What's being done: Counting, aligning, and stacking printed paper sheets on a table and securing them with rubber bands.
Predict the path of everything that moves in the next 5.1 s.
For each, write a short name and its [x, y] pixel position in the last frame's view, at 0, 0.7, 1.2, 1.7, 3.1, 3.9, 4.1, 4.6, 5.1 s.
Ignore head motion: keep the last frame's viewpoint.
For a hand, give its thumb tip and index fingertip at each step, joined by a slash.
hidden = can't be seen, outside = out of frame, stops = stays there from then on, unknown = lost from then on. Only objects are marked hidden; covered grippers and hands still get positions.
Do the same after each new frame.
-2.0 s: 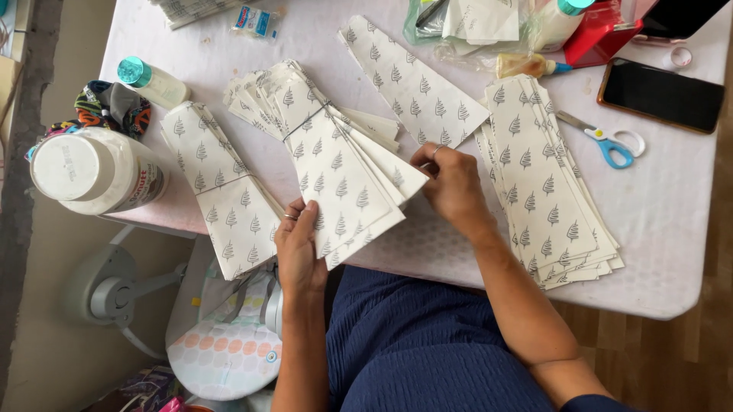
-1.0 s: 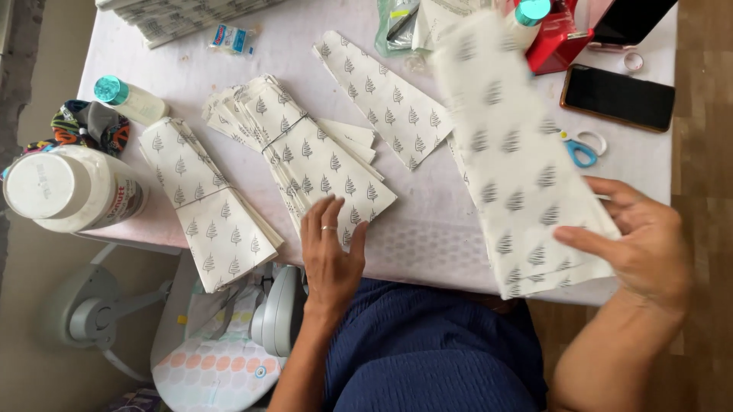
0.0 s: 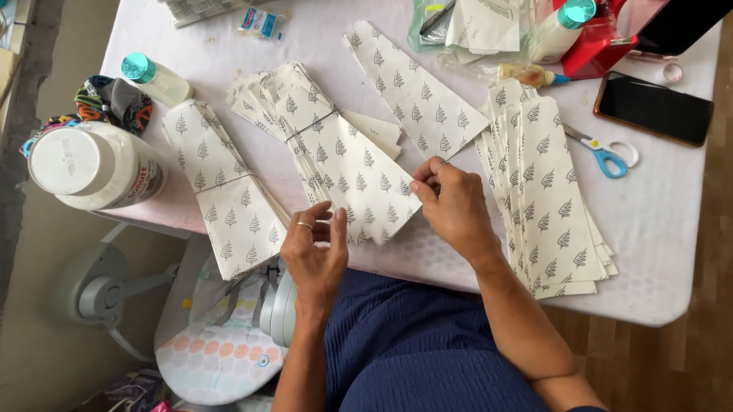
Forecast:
leaf-printed paper sheet: hidden hidden hidden hidden [413, 169] [409, 101] stops
left hand: [341, 213]/[331, 205] [325, 209]/[322, 195] [328, 203]/[331, 199] [309, 203]/[312, 201] [318, 214]/[315, 205] [311, 213]/[316, 206] [312, 213]/[317, 207] [309, 212]/[319, 207] [300, 206]/[314, 203]
right hand: [412, 186]/[413, 183] [391, 187]/[405, 177] [396, 179]/[395, 174] [384, 177]/[397, 172] [473, 154]/[481, 153] [395, 208]/[405, 192] [409, 190]/[410, 185] [403, 184]/[407, 172] [421, 176]/[429, 178]

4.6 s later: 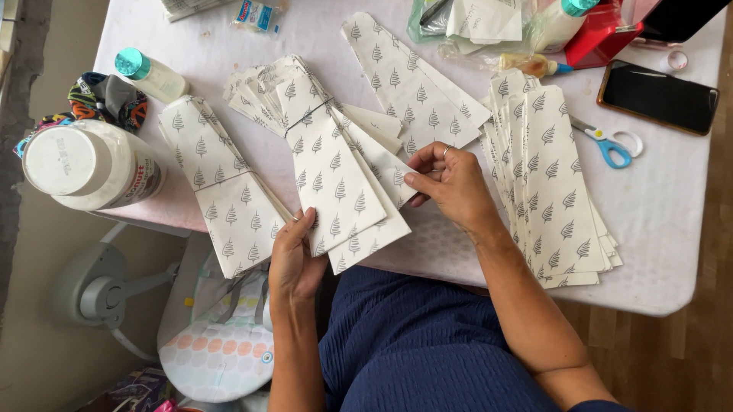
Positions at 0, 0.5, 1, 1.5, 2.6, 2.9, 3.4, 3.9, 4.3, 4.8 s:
leaf-printed paper sheet: hidden [392, 167] [457, 100] [390, 79] [390, 79] [390, 79] hidden hidden hidden hidden
leaf-printed paper sheet: hidden hidden hidden [378, 181] [426, 139] [443, 112] [414, 90] stops
left hand: [311, 207]/[321, 203] [301, 202]/[316, 199] [298, 210]/[314, 193] [303, 202]/[320, 197] [308, 203]/[321, 202] [307, 203]/[322, 202] [305, 201]/[321, 200] [333, 213]/[341, 208] [335, 216]/[341, 209] [326, 219]/[326, 202]
right hand: [406, 178]/[409, 165] [424, 169]/[432, 171] [543, 111]/[546, 103] [406, 189]/[410, 171] [489, 140]/[496, 133] [502, 115]/[515, 102] [414, 193]/[419, 181] [417, 189]/[417, 172] stops

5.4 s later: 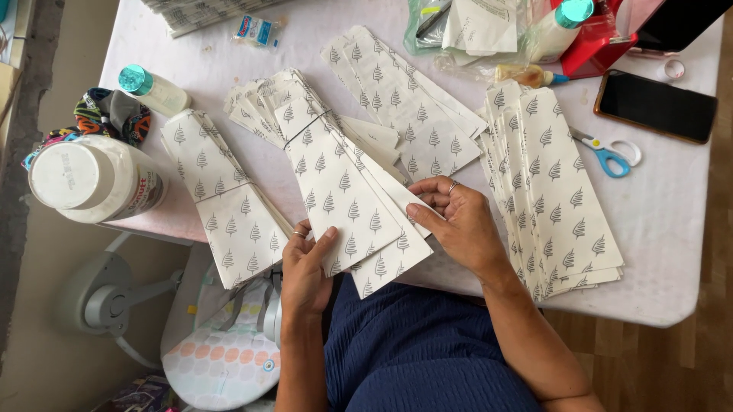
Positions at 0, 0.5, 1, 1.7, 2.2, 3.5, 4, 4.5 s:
banded bundle of leaf-printed paper sheets: [323, 160] [321, 161] [320, 159] [321, 158] [320, 158] [323, 162] [342, 164] [342, 164]
thin batch of leaf-printed paper sheets: hidden hidden hidden [347, 215] [338, 214] [367, 221] [408, 222] [669, 290]
left hand: [331, 229]/[325, 220] [326, 225]/[317, 216] [316, 223]/[311, 215] [320, 227]/[325, 223] [324, 229]/[333, 227] [346, 229]/[353, 228] [435, 263]/[412, 230] [551, 244]/[551, 219]
right hand: [408, 209]/[407, 191] [396, 213]/[396, 195] [390, 210]/[403, 191] [400, 205]/[400, 194] [402, 170]/[403, 179] [422, 202]/[418, 190] [493, 293]/[486, 263] [561, 248]/[579, 233]

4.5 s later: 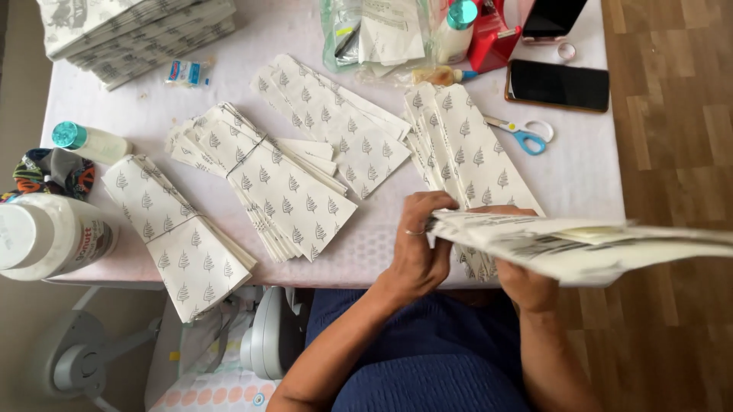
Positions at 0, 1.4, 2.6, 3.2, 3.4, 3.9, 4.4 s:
banded bundle of leaf-printed paper sheets: [268, 182] [246, 177] [248, 173] [257, 176] stops
thin batch of leaf-printed paper sheets: [567, 246] [465, 179] [465, 179] [465, 179] [465, 179] [465, 179] hidden
thin batch of leaf-printed paper sheets: hidden hidden hidden [250, 179] [252, 181] [290, 202] [478, 156]
left hand: [460, 223]/[450, 200] [276, 228]/[251, 215] [296, 243]/[265, 221] [264, 237]/[257, 228] [269, 239]/[260, 229] [345, 263]/[326, 240] [314, 106]/[292, 118]
right hand: [471, 225]/[481, 209] [326, 200]/[333, 190] [308, 202]/[307, 185] [330, 205]/[332, 191] [329, 195]/[331, 192] [329, 219]/[323, 198] [519, 207]/[524, 178]

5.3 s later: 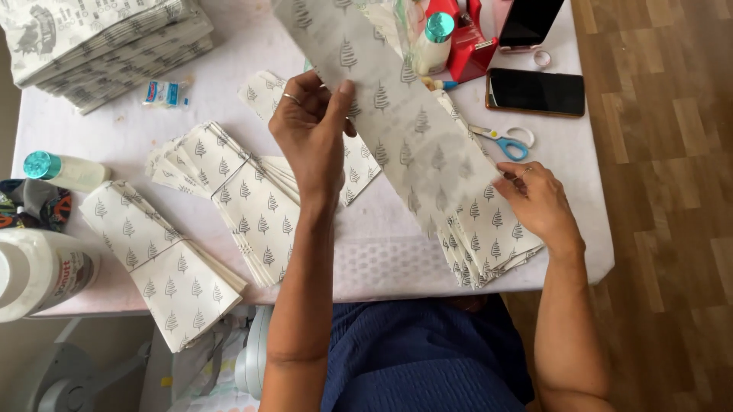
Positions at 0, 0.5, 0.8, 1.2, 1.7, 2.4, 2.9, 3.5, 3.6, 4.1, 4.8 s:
thick stack of leaf-printed paper sheets: [470, 212] [457, 193] [450, 195] [463, 134] [495, 138] [496, 146] [497, 148] [480, 177] [475, 193] [461, 210] [250, 184]
leaf-printed paper sheet: [387, 109] [461, 190] hidden hidden hidden hidden hidden hidden hidden hidden hidden
left hand: [346, 83]/[333, 80] [437, 159]/[413, 135] [447, 205]/[405, 177] [461, 190]/[404, 143] [486, 199]/[441, 101] [490, 219]/[455, 118] [473, 191]/[462, 125] [468, 203]/[445, 146] [453, 207]/[430, 146] [425, 217]/[415, 191] [276, 226]/[254, 215]
right hand: [498, 182]/[500, 165] [490, 155]/[490, 160] [446, 199]/[482, 173] [466, 191]/[503, 149] [466, 203]/[506, 141] [454, 219]/[521, 145] outside [493, 177]/[500, 146] [479, 172]/[487, 144] [438, 191]/[449, 174] [385, 66]/[387, 72]

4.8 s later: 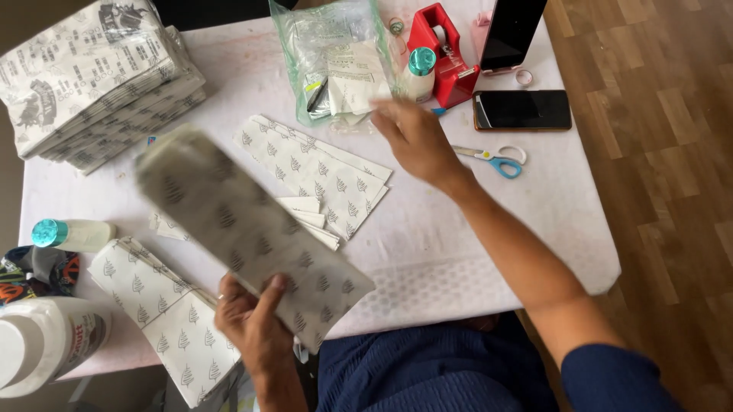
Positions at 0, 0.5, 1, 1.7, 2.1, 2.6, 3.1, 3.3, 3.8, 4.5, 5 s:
thick stack of leaf-printed paper sheets: [254, 235] [211, 288] [271, 243] [452, 234] [497, 231] [520, 265] [523, 282] [522, 269] [462, 239] [153, 318] [154, 324]
green rubber band: [395, 25] hidden hidden [579, 154] [552, 191] [522, 234] [500, 270] [470, 274] [448, 284] [155, 324] [151, 325]
left hand: [284, 277]/[261, 268] [255, 321]/[226, 301] [300, 278]/[271, 291] [441, 269]/[424, 235] [457, 284]/[480, 241] [432, 299]/[471, 299] [435, 306]/[461, 314] [445, 299]/[455, 308] [447, 295]/[415, 261] [153, 346]/[118, 340] [160, 342]/[114, 348]
right hand: [376, 111]/[378, 114] [402, 10]/[394, 8] unknown

